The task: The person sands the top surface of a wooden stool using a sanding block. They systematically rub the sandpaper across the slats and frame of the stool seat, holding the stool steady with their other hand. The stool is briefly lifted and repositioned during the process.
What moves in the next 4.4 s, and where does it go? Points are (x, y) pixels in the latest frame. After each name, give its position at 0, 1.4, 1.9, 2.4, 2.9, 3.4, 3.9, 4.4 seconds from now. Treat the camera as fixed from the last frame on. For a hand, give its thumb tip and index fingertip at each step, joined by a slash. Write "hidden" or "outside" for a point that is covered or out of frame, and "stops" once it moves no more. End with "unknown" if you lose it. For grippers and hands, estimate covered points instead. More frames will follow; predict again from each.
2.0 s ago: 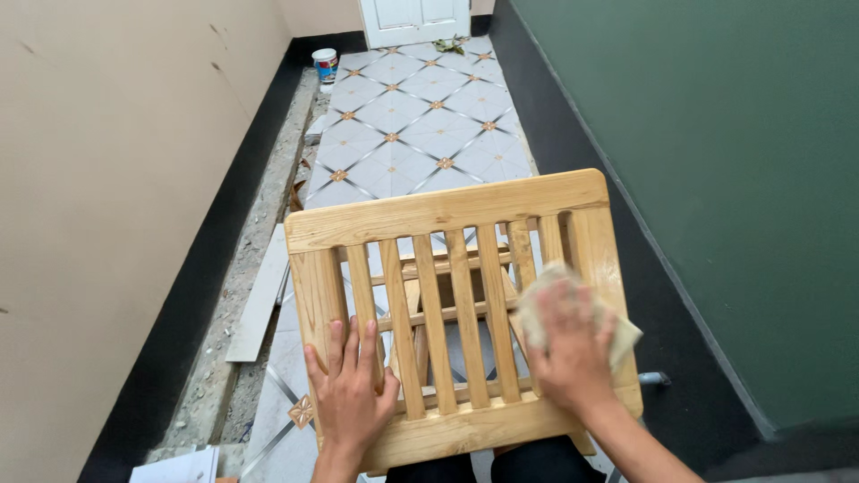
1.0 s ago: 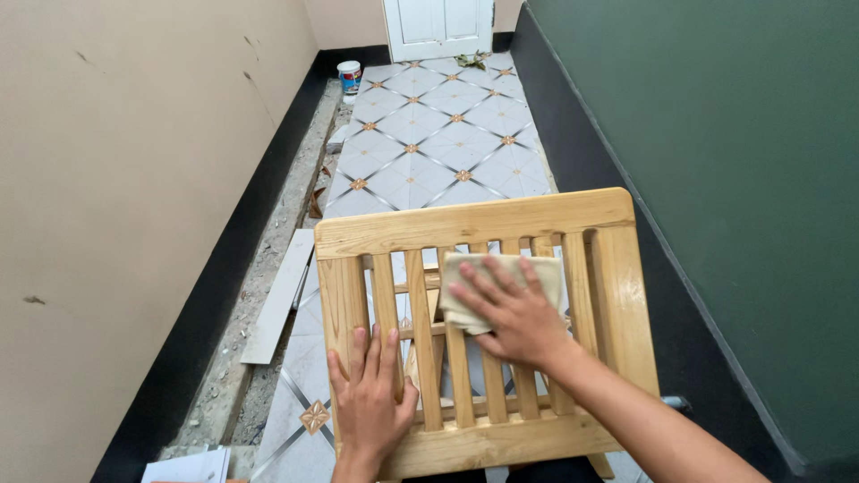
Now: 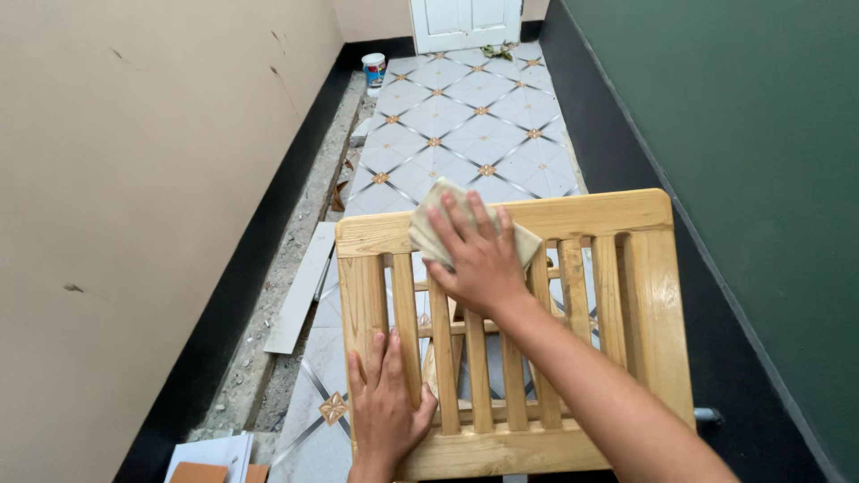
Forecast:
folded beige sanding pad: (468, 231) (551, 243) (584, 292) (524, 322) (564, 409) (614, 392) (640, 401) (657, 346)
slatted wooden stool: (510, 331) (504, 332) (499, 333) (496, 331) (499, 327) (497, 329) (497, 332) (489, 326)
left hand: (424, 387)/(392, 339) (427, 407)/(397, 370) (421, 403)/(389, 363) (457, 402)/(432, 356) stops
right hand: (425, 270)/(425, 214) (501, 269)/(508, 216) (548, 321)/(555, 268) (506, 360)/(500, 305) (547, 457)/(523, 407) (585, 432)/(583, 377) (607, 430)/(615, 377) (613, 368)/(632, 317)

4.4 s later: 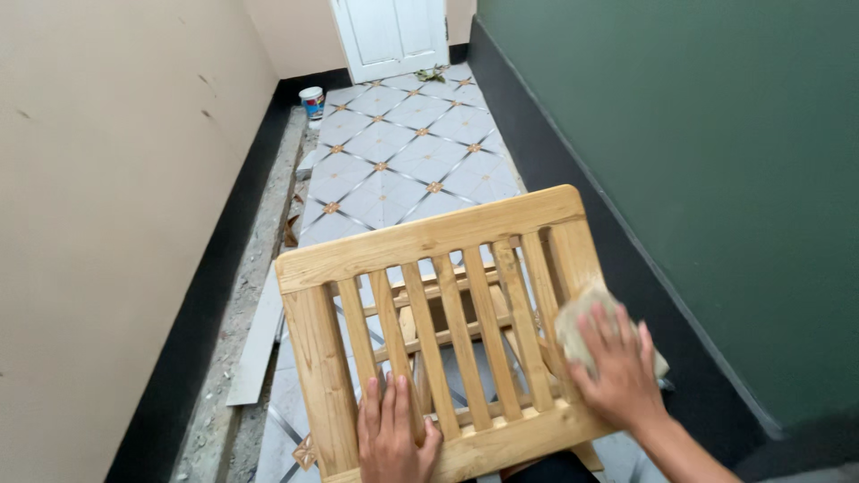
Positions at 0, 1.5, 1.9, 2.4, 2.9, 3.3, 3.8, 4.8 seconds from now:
folded beige sanding pad: (604, 335) (514, 233) (457, 271) (423, 327) (420, 355) (435, 350) (379, 282) (430, 293)
slatted wooden stool: (448, 338) (457, 341) (453, 343) (451, 342) (456, 352) (469, 345) (462, 340) (464, 339)
left hand: (423, 420)/(398, 377) (425, 421)/(398, 378) (427, 419)/(389, 378) (425, 418)/(383, 386) (463, 386)/(425, 365) (479, 380)/(458, 331) (417, 302)/(403, 261) (453, 305)/(461, 267)
right hand: (568, 363)/(578, 312) (473, 257)/(485, 210) (434, 308)/(423, 259) (415, 373)/(414, 317) (500, 362)/(506, 325) (515, 375)/(531, 334) (519, 378)/(527, 339) (528, 385)/(528, 341)

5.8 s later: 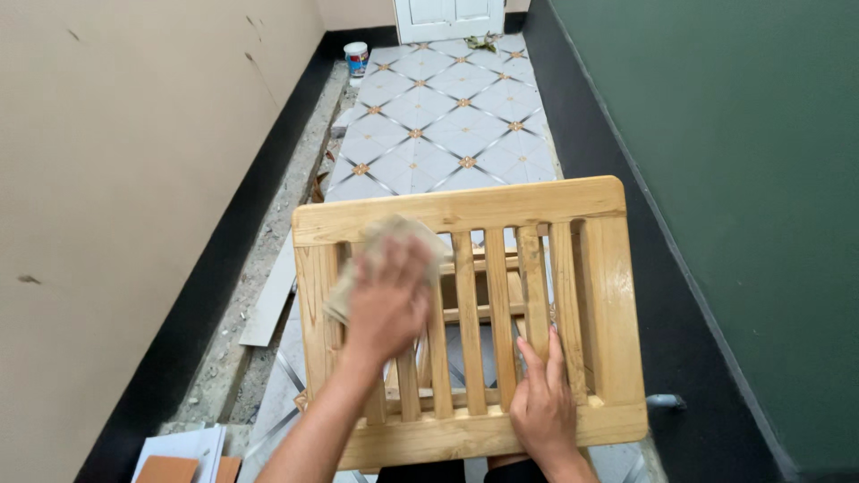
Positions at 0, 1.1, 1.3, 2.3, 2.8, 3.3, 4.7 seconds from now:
folded beige sanding pad: (388, 268) (346, 404) (346, 404) (325, 391) (343, 399) (430, 402) (441, 408)
left hand: (428, 280)/(423, 235) (390, 410)/(359, 372) (387, 409)/(356, 371) (367, 392)/(327, 359) (394, 410)/(353, 376) (476, 430)/(448, 382) (470, 433)/(454, 387)
right hand: (530, 380)/(524, 340) (527, 381)/(542, 323) (531, 391)/(542, 330) (531, 401)/(538, 344) (529, 405)/(536, 345) (526, 405)/(535, 349) (522, 411)/(514, 372)

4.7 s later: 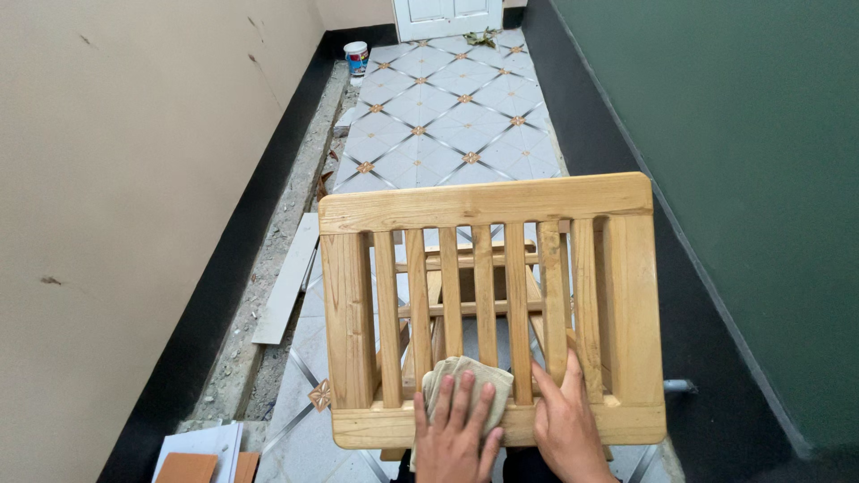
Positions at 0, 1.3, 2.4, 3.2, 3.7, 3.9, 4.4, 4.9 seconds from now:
folded beige sanding pad: (464, 400) (402, 363) (439, 368) (448, 399) (382, 404) (372, 359) (411, 370) (464, 363)
left hand: (493, 424)/(476, 378) (442, 374)/(411, 339) (484, 387)/(461, 344) (479, 430)/(468, 385) (419, 412)/(383, 380) (410, 356)/(366, 332) (459, 381)/(397, 347) (496, 392)/(478, 338)
right hand: (544, 400)/(534, 363) (546, 402)/(534, 368) (549, 401)/(531, 363) (522, 418)/(511, 389) (524, 427)/(513, 407) (525, 431)/(513, 412) (489, 367)/(523, 325) (516, 357)/(520, 325)

